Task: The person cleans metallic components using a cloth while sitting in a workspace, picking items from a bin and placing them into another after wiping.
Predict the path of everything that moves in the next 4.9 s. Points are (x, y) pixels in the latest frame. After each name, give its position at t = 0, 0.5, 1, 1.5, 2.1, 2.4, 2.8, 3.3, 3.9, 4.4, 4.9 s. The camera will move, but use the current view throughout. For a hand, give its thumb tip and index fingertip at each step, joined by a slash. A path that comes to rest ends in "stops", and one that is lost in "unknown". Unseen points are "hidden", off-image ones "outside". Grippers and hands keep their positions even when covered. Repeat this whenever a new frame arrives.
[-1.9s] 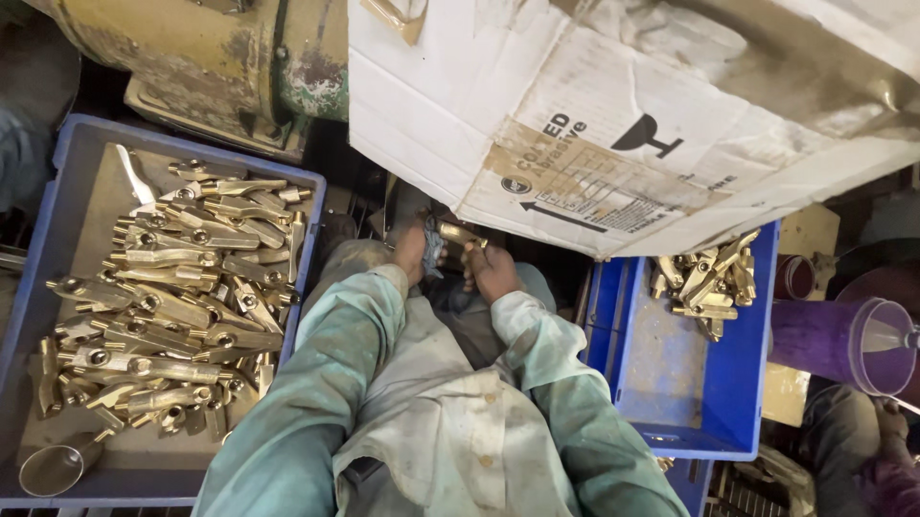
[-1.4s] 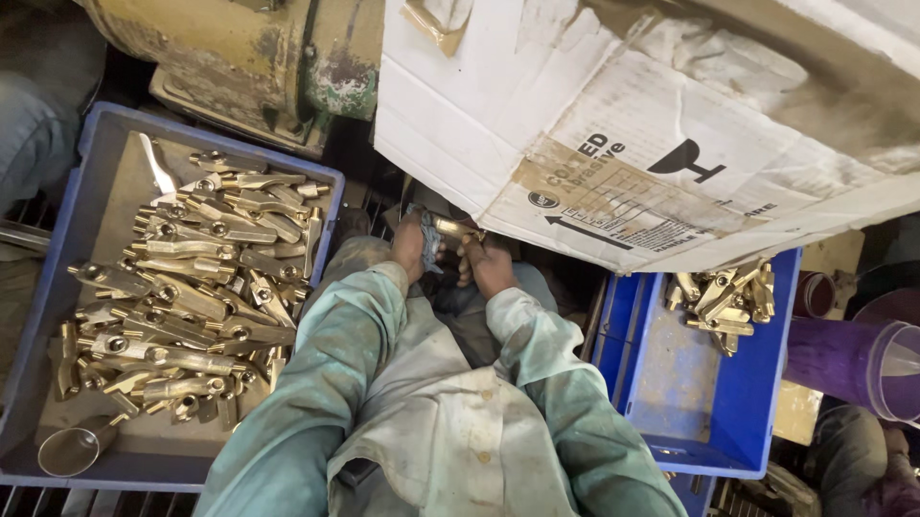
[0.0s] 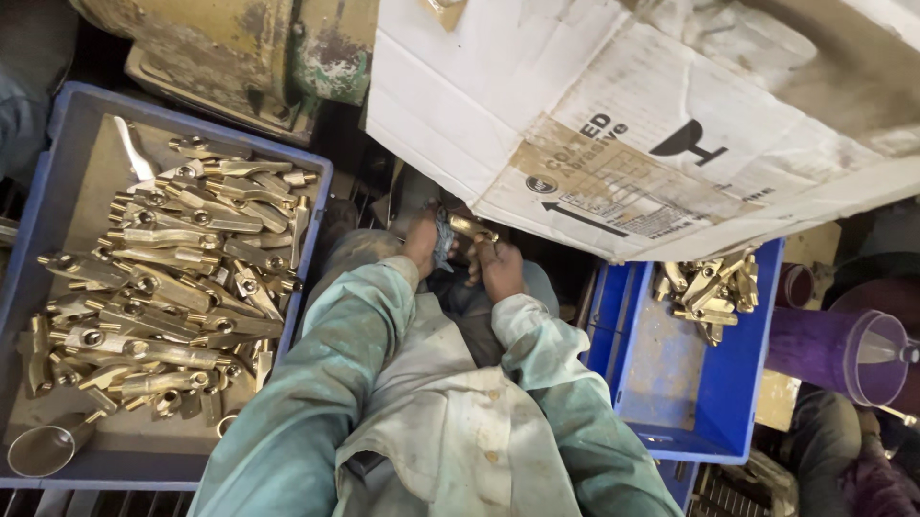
blue-grey cloth: (443, 241) (456, 257) (478, 306) (451, 256) (436, 235) (424, 236) (414, 235) (424, 236) (440, 239) (458, 256) (430, 299)
brass lever handle: (470, 228) (502, 251) (536, 307) (491, 254) (467, 222) (454, 221) (441, 216) (450, 220) (470, 227) (506, 251) (479, 285)
left hand: (430, 201)/(449, 217) (449, 224)/(465, 231) (490, 304)/(501, 275) (450, 217)/(464, 230) (426, 196)/(445, 216) (415, 198)/(429, 210) (402, 199)/(418, 211) (409, 202)/(428, 214) (426, 197)/(448, 218) (450, 226)/(464, 230) (421, 277)/(438, 261)
right hand: (480, 237)/(472, 255) (523, 280)/(518, 272) (581, 334)/(556, 314) (503, 278)/(499, 283) (476, 234)/(469, 241) (462, 231)/(460, 239) (448, 225)/(450, 239) (456, 228)/(457, 240) (476, 233)/(471, 250) (525, 275)/(520, 265) (544, 309)/(541, 276)

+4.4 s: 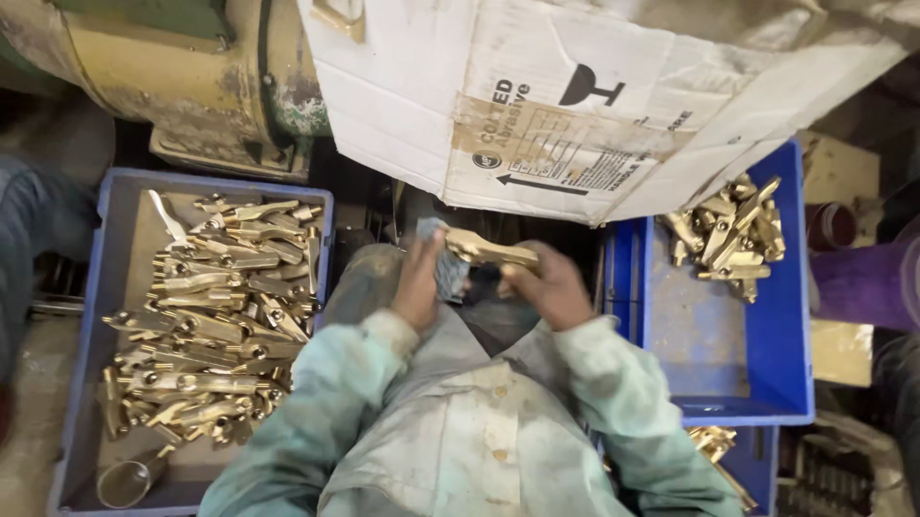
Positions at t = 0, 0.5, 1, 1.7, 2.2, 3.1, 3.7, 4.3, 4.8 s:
blue-grey cloth: (446, 264) (408, 304) (173, 363) (267, 293) (398, 254) (447, 263) (436, 255) (419, 251) (418, 252)
brass lever handle: (490, 251) (457, 284) (201, 329) (163, 338) (163, 338) hidden hidden hidden hidden
brass lever handle: hidden hidden hidden (661, 238) (613, 283) (477, 246) (457, 232) (436, 228) (434, 230)
left hand: (431, 237)/(448, 238) (395, 284)/(413, 267) (156, 339)/(162, 336) (292, 290)/(275, 281) (412, 257)/(403, 238) (440, 221)/(461, 234) (422, 214)/(437, 228) (403, 218)/(416, 227) (400, 221)/(414, 228)
right hand: (509, 270)/(505, 262) (525, 298)/(516, 267) (684, 251)/(682, 249) (639, 249)/(641, 255) (601, 293)/(602, 295) (491, 262)/(495, 275) (466, 240)/(467, 257) (448, 236)/(452, 247) (449, 238)/(448, 242)

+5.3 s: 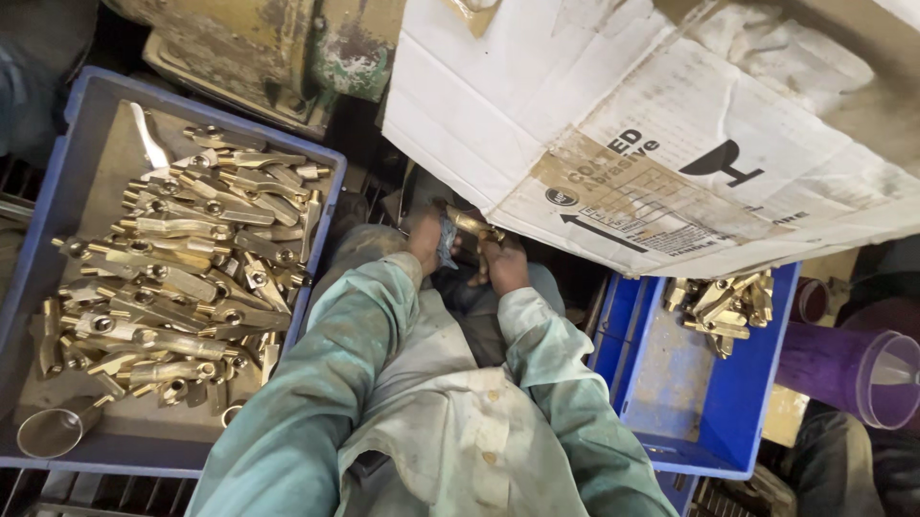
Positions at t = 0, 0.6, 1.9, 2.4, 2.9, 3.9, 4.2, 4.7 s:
brass lever handle: (471, 224) (493, 229) (501, 244) (481, 223) (462, 217) (472, 220) (478, 226) (489, 225)
left hand: (438, 200)/(452, 216) (452, 192)/(476, 219) (463, 206)/(477, 222) (443, 194)/(459, 213) (425, 192)/(439, 205) (436, 197)/(448, 211) (444, 199)/(459, 216) (449, 191)/(472, 214)
right hand: (484, 241)/(480, 247) (501, 241)/(496, 257) (511, 264)/(504, 274) (488, 235)/(484, 248) (468, 228)/(466, 240) (477, 229)/(478, 241) (485, 234)/(485, 244) (494, 236)/(491, 251)

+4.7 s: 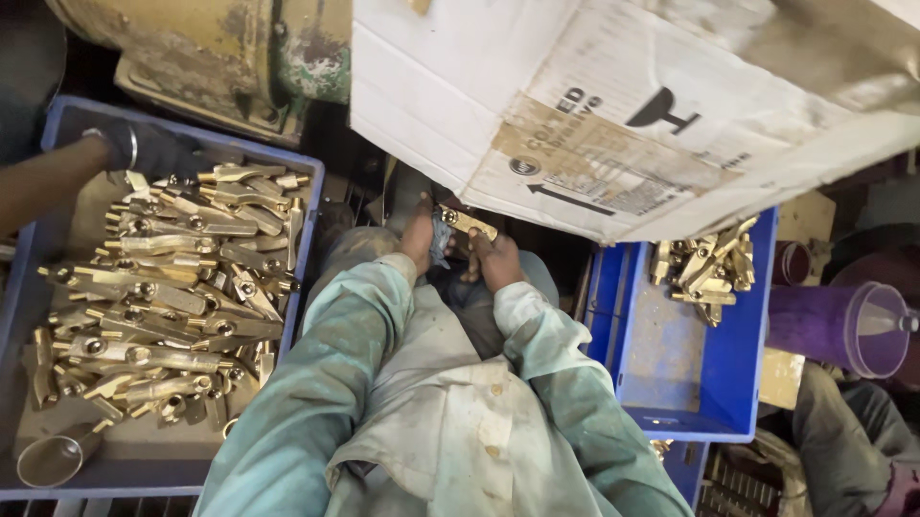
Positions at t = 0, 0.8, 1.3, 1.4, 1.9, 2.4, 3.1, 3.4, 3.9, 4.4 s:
blue-grey cloth: (438, 241) (421, 297) (137, 296) (99, 318) (219, 262) (339, 241) (463, 267) (440, 249) (432, 238) (425, 236)
brass lever handle: (467, 223) (480, 276) (146, 244) (98, 251) (109, 278) stops
brass lever handle: (661, 261) (661, 261) (661, 261) (661, 261) (653, 245) (703, 274) (518, 274) (484, 247) (462, 221) (449, 215)
left hand: (425, 193)/(451, 213) (408, 269)/(425, 254) (102, 271)/(110, 266) (52, 297)/(56, 292) (238, 251)/(222, 244) (357, 247)/(345, 222) (465, 228)/(480, 233) (442, 209)/(458, 220) (422, 195)/(438, 213) (413, 196)/(427, 208)
right hand: (473, 232)/(471, 247) (518, 304)/(516, 256) (627, 279)/(623, 273) (650, 276)/(647, 272) (630, 254)/(654, 255) (684, 280)/(692, 273) (535, 297)/(521, 286) (502, 270)/(495, 280) (475, 229)/(473, 247) (462, 225)/(458, 241)

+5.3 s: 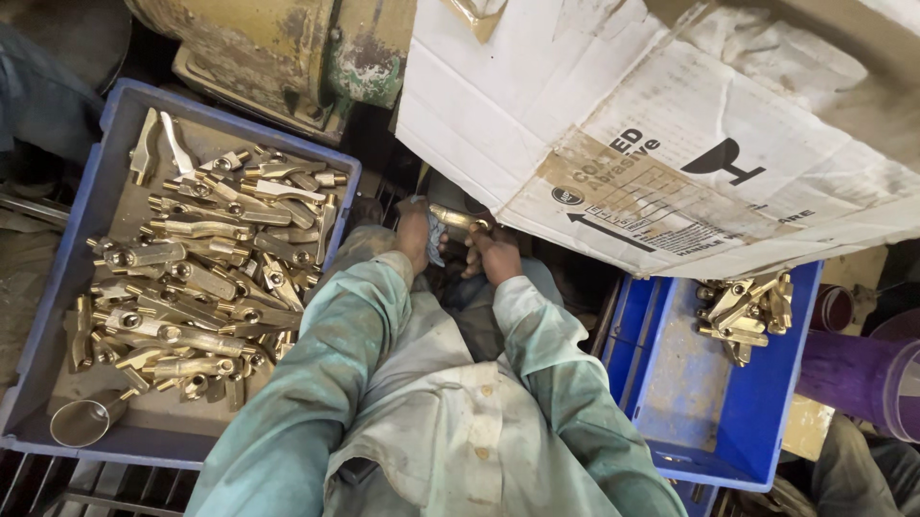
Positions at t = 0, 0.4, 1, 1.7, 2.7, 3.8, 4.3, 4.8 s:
blue-grey cloth: (434, 237) (451, 241) (462, 248) (497, 304) (465, 242) (435, 237) (451, 241) (463, 245)
brass lever handle: (459, 218) (475, 225) (492, 235) (572, 321) (501, 231) (461, 217) (477, 225) (493, 229)
left hand: (422, 199)/(439, 210) (440, 202)/(453, 214) (452, 202)/(473, 222) (501, 288)/(512, 261) (461, 200)/(477, 219) (424, 198)/(437, 210) (442, 202)/(453, 214) (454, 200)/(470, 217)
right hand: (473, 227)/(471, 239) (486, 235)/(484, 247) (501, 244)/(494, 261) (593, 357)/(601, 313) (509, 243)/(506, 256) (470, 226)/(469, 239) (485, 232)/(483, 246) (500, 239)/(494, 254)

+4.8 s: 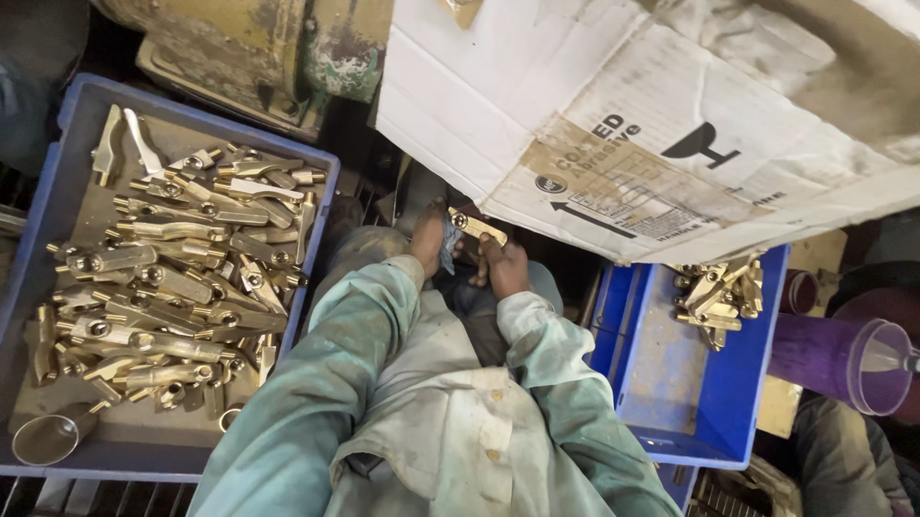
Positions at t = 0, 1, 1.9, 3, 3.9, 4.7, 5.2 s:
blue-grey cloth: (448, 244) (468, 311) hidden (524, 285) (448, 237) (426, 234) (422, 235)
brass lever handle: (477, 227) (527, 294) (146, 278) (165, 265) stops
brass lever handle: hidden (774, 322) (683, 285) (556, 305) (479, 225) (452, 214) (447, 215)
left hand: (438, 200)/(455, 216) (479, 309)/(481, 274) (168, 262)/(170, 240) (536, 269)/(545, 257) (441, 195)/(456, 213) (415, 196)/(428, 206) (411, 200)/(423, 209)
right hand: (485, 236)/(480, 252) (558, 311)/(556, 267) (672, 293)/(680, 302) (569, 338)/(553, 335) (491, 239)/(490, 254) (464, 226)/(462, 238) (460, 228)/(458, 236)

